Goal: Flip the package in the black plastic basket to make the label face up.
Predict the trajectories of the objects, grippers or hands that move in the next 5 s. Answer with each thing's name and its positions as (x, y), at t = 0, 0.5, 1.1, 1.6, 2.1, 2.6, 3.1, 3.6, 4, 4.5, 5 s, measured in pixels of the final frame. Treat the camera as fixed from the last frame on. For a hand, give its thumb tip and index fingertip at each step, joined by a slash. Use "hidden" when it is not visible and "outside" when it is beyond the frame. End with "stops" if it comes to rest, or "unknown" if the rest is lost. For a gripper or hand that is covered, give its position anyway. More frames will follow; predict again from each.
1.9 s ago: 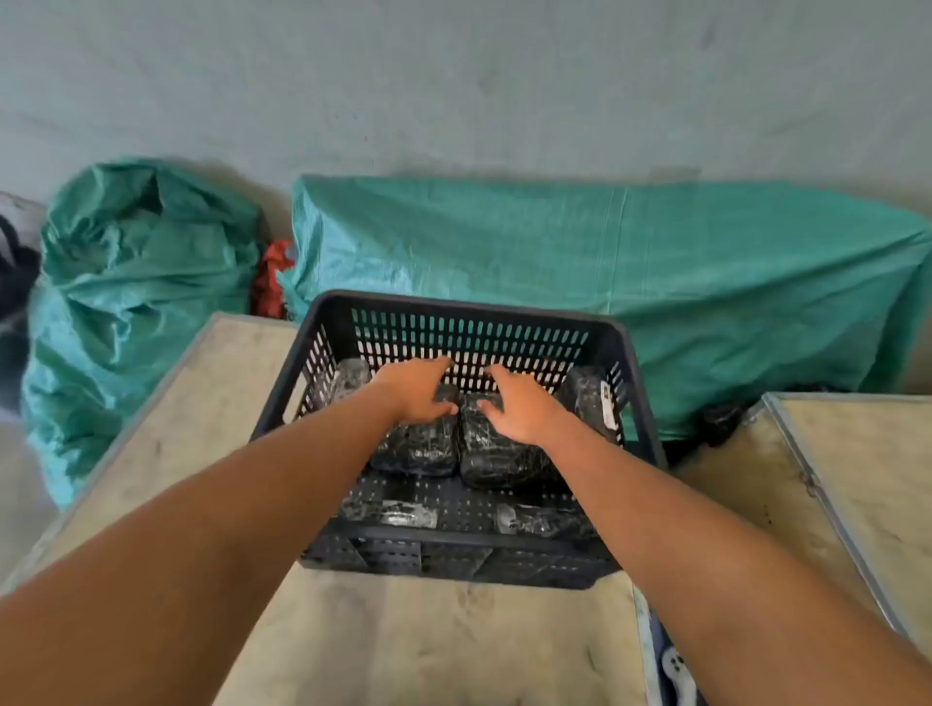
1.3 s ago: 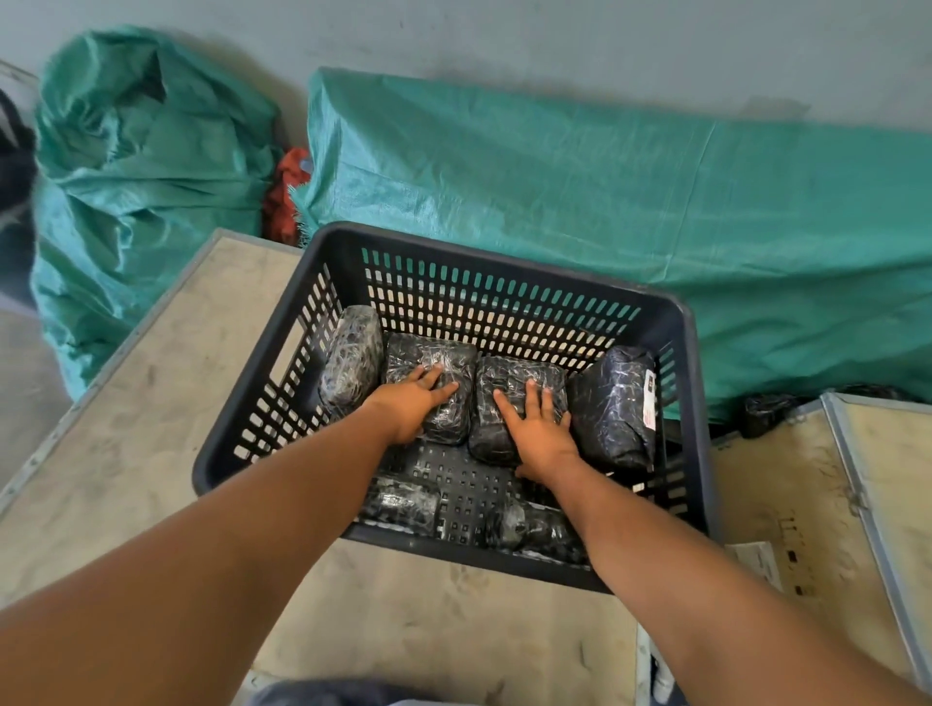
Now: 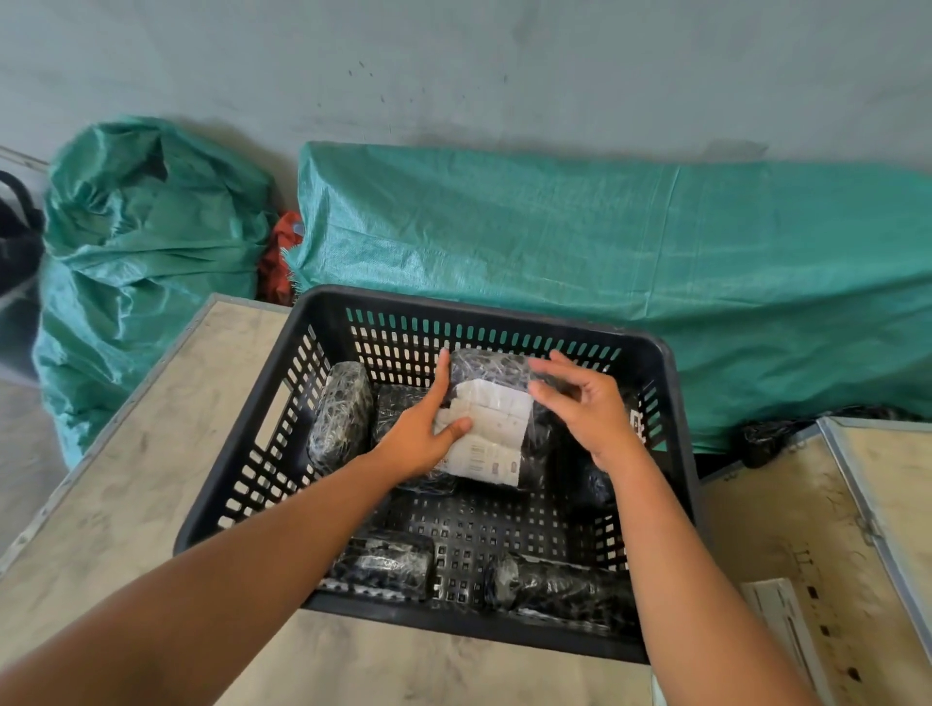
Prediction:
black plastic-wrapped package with white label: (495, 419) (520, 445) (517, 459) (531, 510) (531, 510) (531, 510) (531, 510) (531, 510) hidden hidden hidden
dark mailer package with red-marked label: (600, 477) (600, 477) (600, 477) (594, 440) (595, 453) (596, 424) (573, 400) (532, 439) (522, 448) (527, 459) (520, 531)
left hand: (475, 420)/(447, 350) (497, 478)/(493, 390) (483, 488)/(485, 434) (483, 488)/(484, 436) (531, 495)/(529, 423) (552, 445)/(537, 349) (491, 371)/(514, 326) (509, 431)/(519, 391) (501, 455)/(504, 408) (511, 445)/(507, 404) (510, 581)/(552, 554)
right hand: (526, 389)/(526, 361) (524, 451)/(523, 396) (520, 456)/(516, 413) (553, 472)/(576, 409) (574, 456)/(588, 401) (612, 363)/(636, 324) (575, 417)/(605, 348) (528, 463)/(548, 399) (525, 485)/(542, 422) (553, 467)/(562, 412) (601, 601)/(552, 567)

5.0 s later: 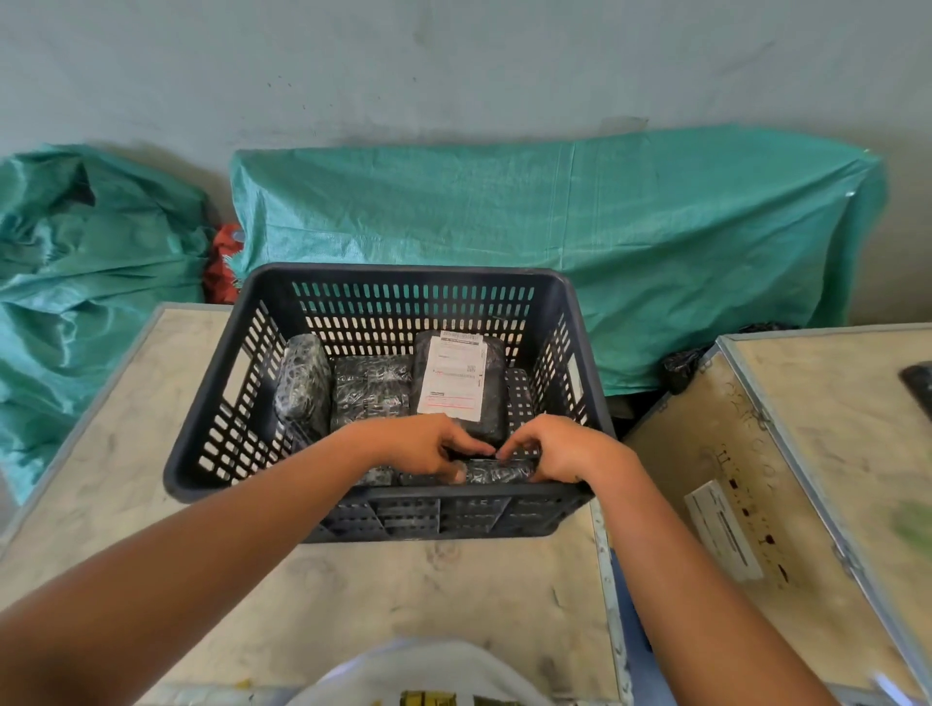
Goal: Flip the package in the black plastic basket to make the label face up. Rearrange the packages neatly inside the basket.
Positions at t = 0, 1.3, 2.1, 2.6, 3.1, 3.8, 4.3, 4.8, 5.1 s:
black plastic-wrapped package with white label: (492, 470) (466, 310) (465, 365) stops
black plastic-wrapped package with white label: (373, 393) (373, 393) (373, 393) (373, 393) (373, 393) (373, 393) (369, 386) (352, 383) (354, 362)
left hand: (461, 476)/(494, 452) (424, 272)/(414, 206) (463, 386)/(444, 333) (461, 385)/(439, 334) (334, 350)/(341, 318) (223, 391)/(238, 346) (223, 389)/(236, 343) (225, 389)/(239, 343) (230, 386)/(238, 343)
right hand: (536, 480)/(494, 462) (492, 342)/(494, 279) (473, 376)/(489, 338) (463, 384)/(490, 341) (404, 359)/(408, 339) (359, 453)/(344, 386) (363, 437)/(343, 377) (345, 375)/(338, 337) (354, 341)/(344, 299)

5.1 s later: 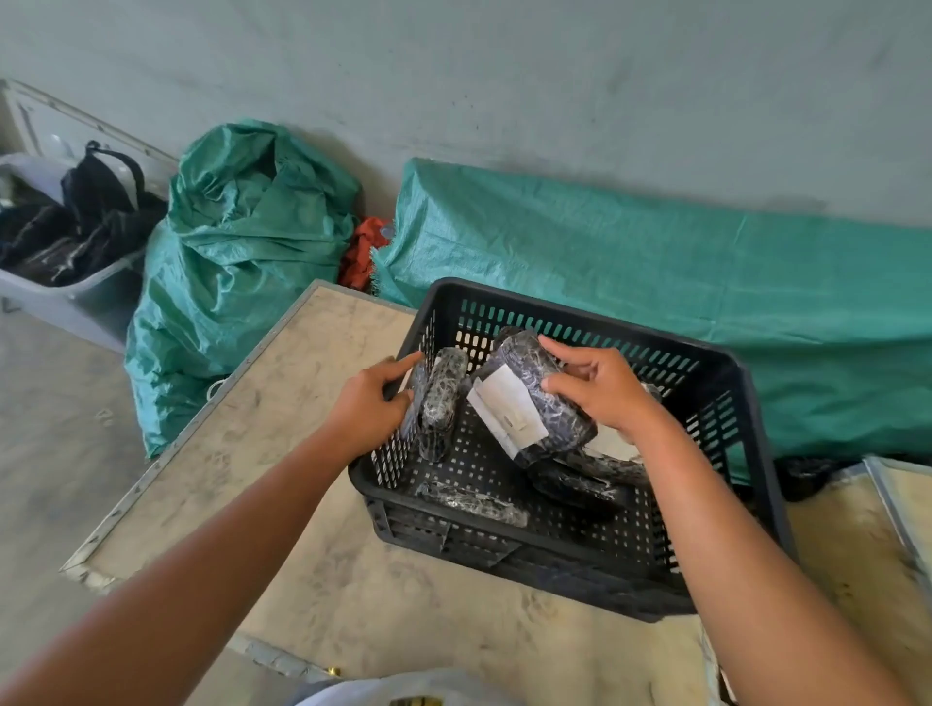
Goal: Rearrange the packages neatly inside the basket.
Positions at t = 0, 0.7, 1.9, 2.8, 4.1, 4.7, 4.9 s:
black plastic-wrapped package with white label: (530, 399) (560, 373) (500, 420) (499, 450) stops
black plastic-wrapped package with white label: (441, 400) (441, 400) (441, 400) (445, 386) (480, 424) (564, 394) (563, 374)
left hand: (405, 389)/(420, 350) (502, 368)/(530, 314) (464, 434)/(471, 420) (453, 369)/(462, 333) (403, 391)/(412, 341) (521, 379)/(538, 329) (515, 362)/(532, 314)
right hand: (538, 380)/(535, 336) (627, 311)/(612, 283) (524, 430)/(516, 431) (491, 410)/(492, 385) (496, 407)/(492, 369) (638, 355)/(616, 315) (635, 331)/(619, 295)

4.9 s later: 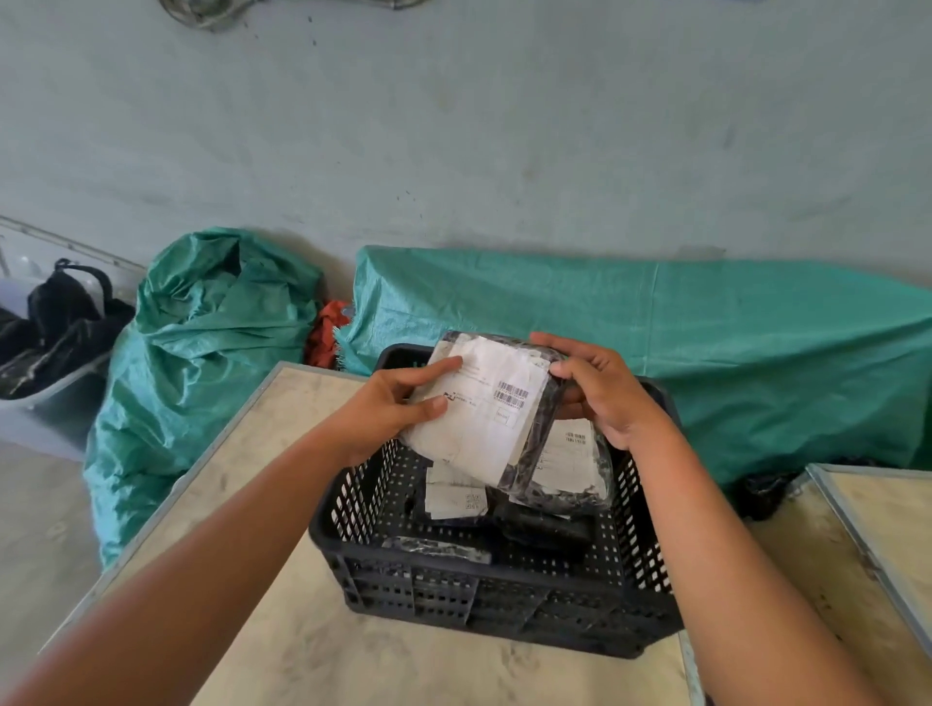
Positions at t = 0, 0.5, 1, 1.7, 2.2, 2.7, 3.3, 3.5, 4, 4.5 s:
black plastic-wrapped package with white label: (486, 410) (461, 420) (456, 437) (460, 432) (463, 430) (447, 442) stops
black plastic-wrapped package with white label: (437, 550) (437, 550) (437, 550) (437, 550) (437, 550) (440, 552) (443, 536) (457, 518) (480, 429) (475, 413)
left hand: (447, 406)/(459, 364) (438, 430)/(444, 392) (442, 497)/(436, 432) (441, 498)/(437, 436) (450, 468)/(452, 421) (398, 564)/(437, 537) (405, 530)/(440, 505) (422, 486)/(449, 468) (432, 432)/(455, 381) (432, 413)/(446, 369)
right hand: (546, 368)/(529, 340) (475, 453)/(507, 394) (475, 477)/(488, 430) (480, 484)/(492, 444) (496, 463)/(494, 442) (465, 563)/(459, 546) (462, 558)/(453, 542) (479, 515)/(471, 496) (522, 397)/(517, 381) (486, 439)/(502, 372)

